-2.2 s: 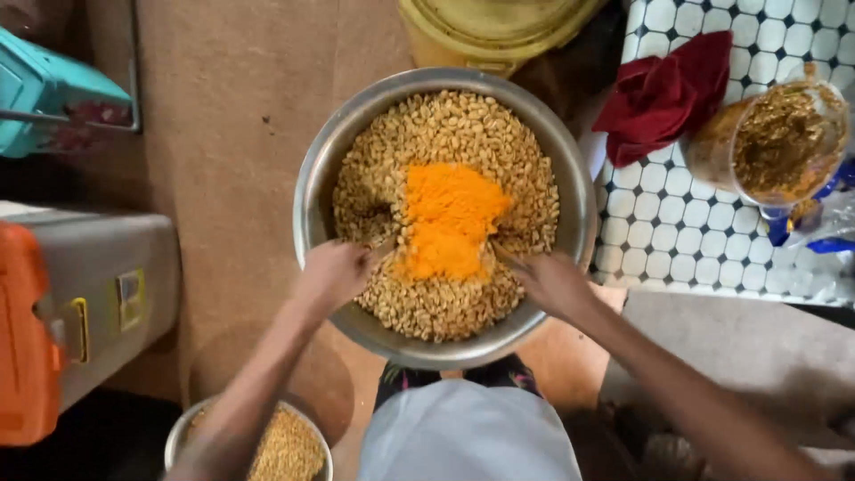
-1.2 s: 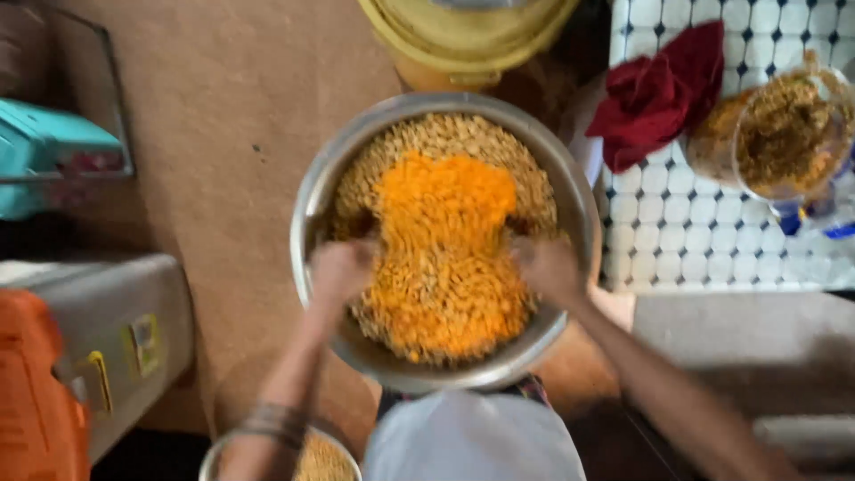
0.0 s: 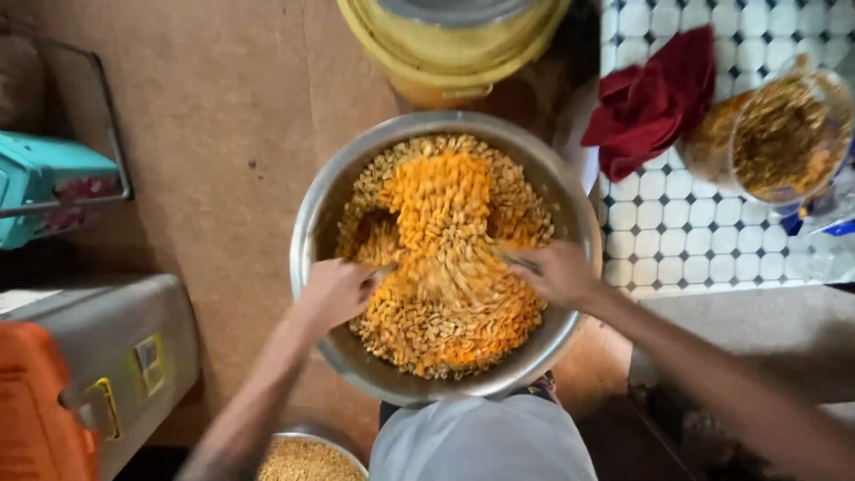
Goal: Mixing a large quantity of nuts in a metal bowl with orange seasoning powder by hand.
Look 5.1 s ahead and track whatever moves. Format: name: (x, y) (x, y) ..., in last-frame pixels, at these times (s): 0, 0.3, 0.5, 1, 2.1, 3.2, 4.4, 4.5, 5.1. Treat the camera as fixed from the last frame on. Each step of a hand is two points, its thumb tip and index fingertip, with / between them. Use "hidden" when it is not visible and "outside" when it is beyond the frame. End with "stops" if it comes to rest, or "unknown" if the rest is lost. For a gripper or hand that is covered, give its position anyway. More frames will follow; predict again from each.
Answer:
wooden spoon: (385, 270) (388, 227) (344, 280) (348, 318) (320, 313) (351, 283) (328, 243) (356, 225) (366, 254)
wooden spoon: (514, 261) (500, 221) (552, 274) (541, 300) (561, 288) (538, 277) (549, 230) (514, 210) (510, 249)
left hand: (368, 297)/(363, 293) (376, 258)/(365, 257) (323, 318)/(309, 322) (343, 369)/(342, 356) (331, 329)/(327, 333) (340, 306)/(333, 305) (331, 286)/(329, 288) (351, 269)/(349, 272) (340, 264)/(334, 271)
right hand: (517, 276)/(514, 267) (507, 240)/(505, 236) (568, 302)/(561, 297) (559, 328)/(557, 325) (561, 313)/(560, 310) (548, 288)/(552, 288) (554, 260)/(551, 248) (528, 238)/(526, 227) (526, 264)/(533, 261)

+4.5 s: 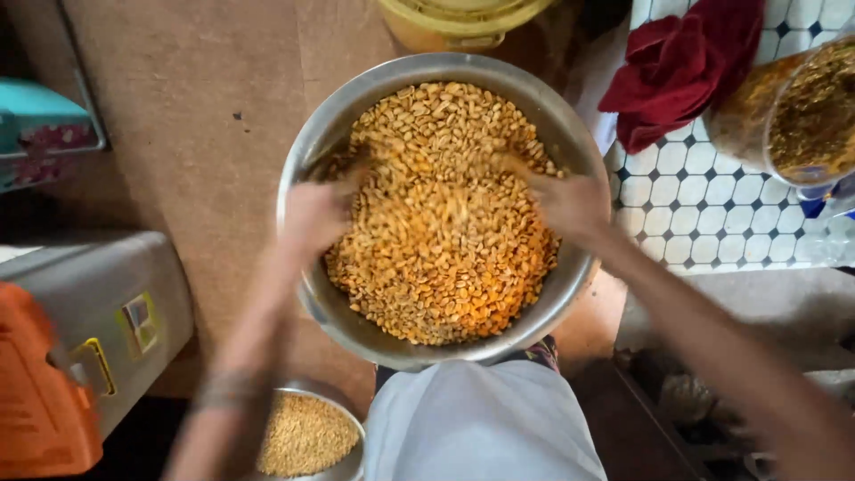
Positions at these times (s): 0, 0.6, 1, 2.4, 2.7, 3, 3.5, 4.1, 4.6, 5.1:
wooden spoon: (350, 183) (361, 216) (376, 244) (364, 312) (381, 320) (381, 271) (376, 248) (312, 241) (354, 212) (385, 217)
wooden spoon: (524, 174) (518, 215) (519, 245) (514, 294) (536, 294) (515, 243) (506, 231) (572, 236) (530, 197) (508, 207)
left hand: (344, 231)/(342, 234) (333, 226)/(326, 233) (350, 255)/(338, 261) (369, 337)/(358, 347) (372, 329)/(373, 333) (381, 270)/(379, 276) (387, 270)/(377, 277) (316, 268)/(312, 277) (355, 238)/(350, 238) (386, 231)/(379, 230)
right hand: (537, 205)/(535, 192) (533, 235)/(541, 231) (541, 260)/(546, 259) (528, 329)/(539, 324) (548, 316)/(549, 307) (515, 258)/(518, 257) (520, 261)/(517, 254) (575, 270)/(584, 263) (536, 233)/(543, 225) (513, 224)/(507, 217)

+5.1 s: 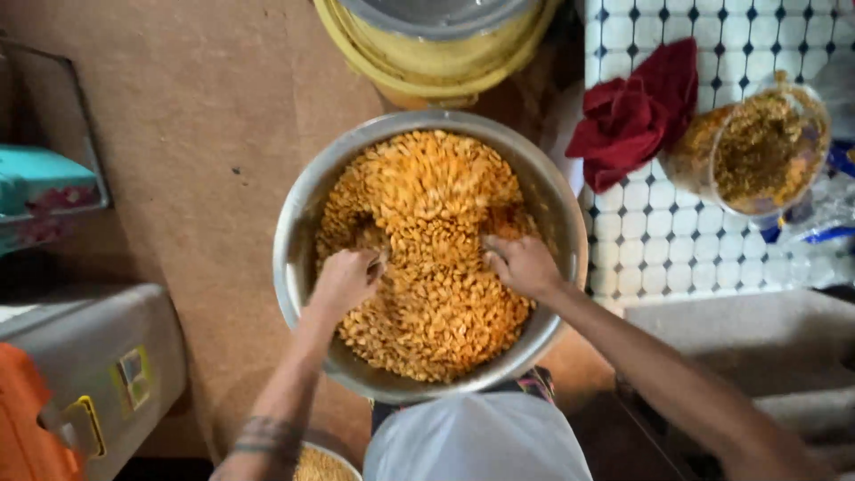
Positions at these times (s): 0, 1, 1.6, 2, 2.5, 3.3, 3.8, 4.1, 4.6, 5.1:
wooden spoon: (374, 262) (320, 265) (361, 320) (373, 337) (409, 352) (341, 365) (337, 383) stops
wooden spoon: (492, 246) (530, 256) (512, 299) (508, 317) (499, 336) (538, 323) (559, 335) stops
blue and yellow seasoning packet: hidden hidden hidden hidden hidden hidden outside outside outside (452, 439)
left hand: (375, 276)/(369, 274) (308, 325)/(303, 321) (363, 337)/(367, 351) (374, 354)/(376, 372) (414, 358)/(415, 362) (337, 391)/(332, 398) (280, 383)/(274, 368) (431, 395)/(421, 380) (628, 385)/(618, 365) (416, 402)/(386, 390)
right hand: (494, 262)/(488, 256) (548, 290)/(541, 286) (516, 309)/(501, 299) (514, 329)/(500, 311) (498, 341)/(500, 331) (563, 347)/(565, 350) (766, 332)/(763, 319) outside outside (606, 432)/(584, 379)

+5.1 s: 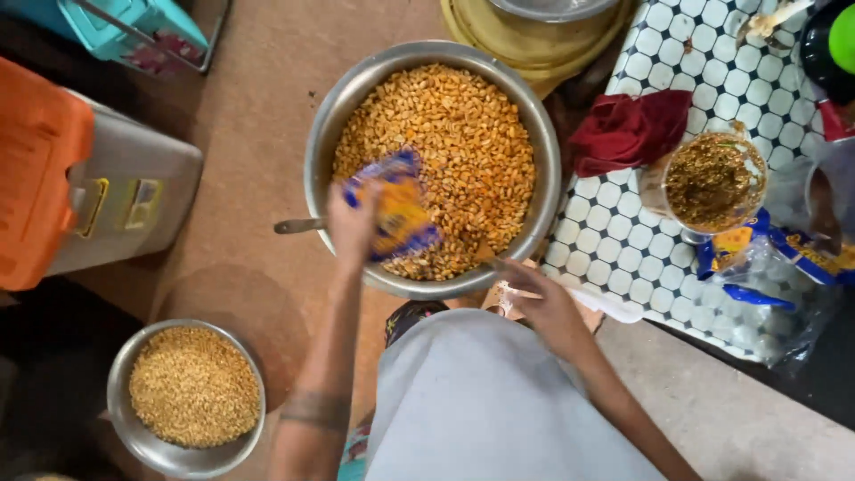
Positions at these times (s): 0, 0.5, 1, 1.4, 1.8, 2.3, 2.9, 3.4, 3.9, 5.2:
blue and yellow seasoning packet: (393, 207) (413, 142) (359, 175) (358, 142) (445, 171) (470, 157) (454, 154) (434, 137) (447, 115) (430, 119)
left hand: (380, 183)/(360, 188) (427, 126)/(403, 113) (368, 155)/(344, 145) (351, 116)/(325, 103) (450, 150)/(437, 142) (465, 159)/(462, 129) (442, 170)/(444, 154) (417, 168)/(419, 150) (426, 149)/(435, 127) (421, 161)/(426, 127)
right hand: (505, 296)/(506, 256) (621, 471)/(618, 455) (507, 467)/(511, 462) (595, 465)/(593, 455) unknown

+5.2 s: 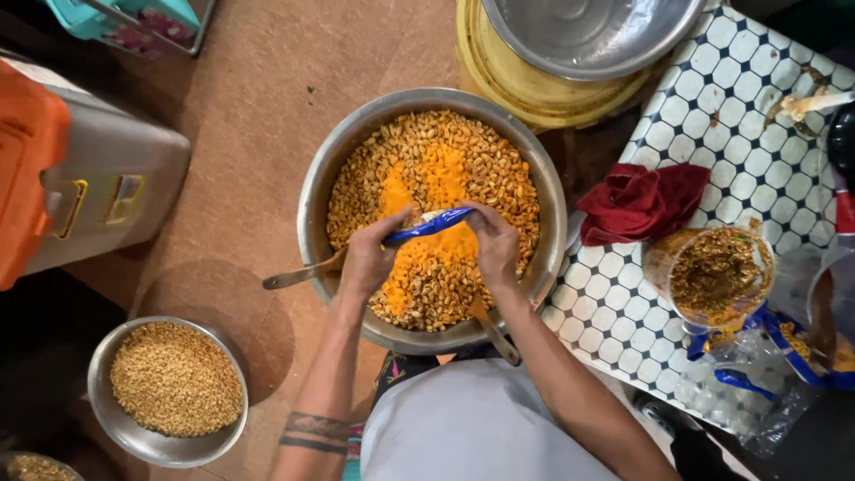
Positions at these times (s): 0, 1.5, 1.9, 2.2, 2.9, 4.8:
blue and yellow seasoning packet: (429, 224) (446, 240) (425, 236) (399, 222) outside (830, 456)
left hand: (417, 241)/(425, 209) (415, 243)/(423, 224) (405, 245)/(410, 227) (376, 233)/(365, 226) (410, 287)/(406, 271) (477, 310)/(476, 299)
right hand: (461, 216)/(450, 203) (453, 246)/(477, 203) (434, 256)/(457, 213) (428, 271)/(455, 245) (797, 393)/(814, 405) unknown

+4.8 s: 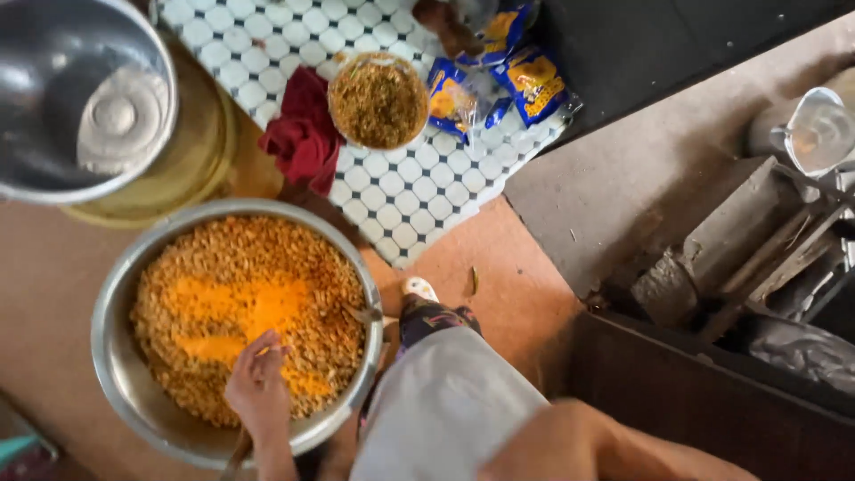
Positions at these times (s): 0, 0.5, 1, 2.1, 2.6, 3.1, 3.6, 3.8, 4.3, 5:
wooden spoon: (238, 452) (238, 452) (238, 452) (165, 434) (174, 398) (204, 387) (162, 418) (185, 366) (175, 394) (181, 362)
wooden spoon: (366, 315) (366, 315) (366, 315) (361, 289) (326, 276) (295, 307) (323, 285) (290, 289) (282, 302) (262, 286)
left hand: (275, 342)/(272, 336) (369, 361)/(367, 346) (388, 365)/(393, 354) (165, 464)/(174, 474) (177, 422)/(188, 397) (206, 385)/(210, 386) (152, 441)/(164, 457) (193, 380)/(198, 380) (177, 394)/(182, 407) (186, 362)/(188, 363)

